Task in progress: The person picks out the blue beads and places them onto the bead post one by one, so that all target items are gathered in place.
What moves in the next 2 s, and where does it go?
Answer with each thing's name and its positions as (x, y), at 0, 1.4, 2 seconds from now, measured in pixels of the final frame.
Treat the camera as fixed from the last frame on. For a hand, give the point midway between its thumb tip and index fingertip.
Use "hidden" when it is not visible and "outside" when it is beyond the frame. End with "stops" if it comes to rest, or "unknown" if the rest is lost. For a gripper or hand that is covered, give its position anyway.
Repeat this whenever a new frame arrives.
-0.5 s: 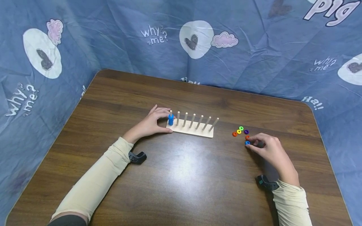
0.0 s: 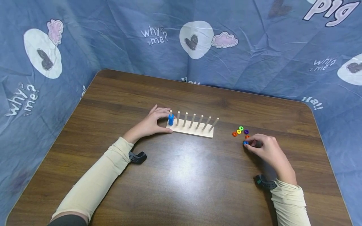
blue bead: (245, 144) (207, 116) (175, 110)
right hand: (239, 144) (200, 117) (169, 111)

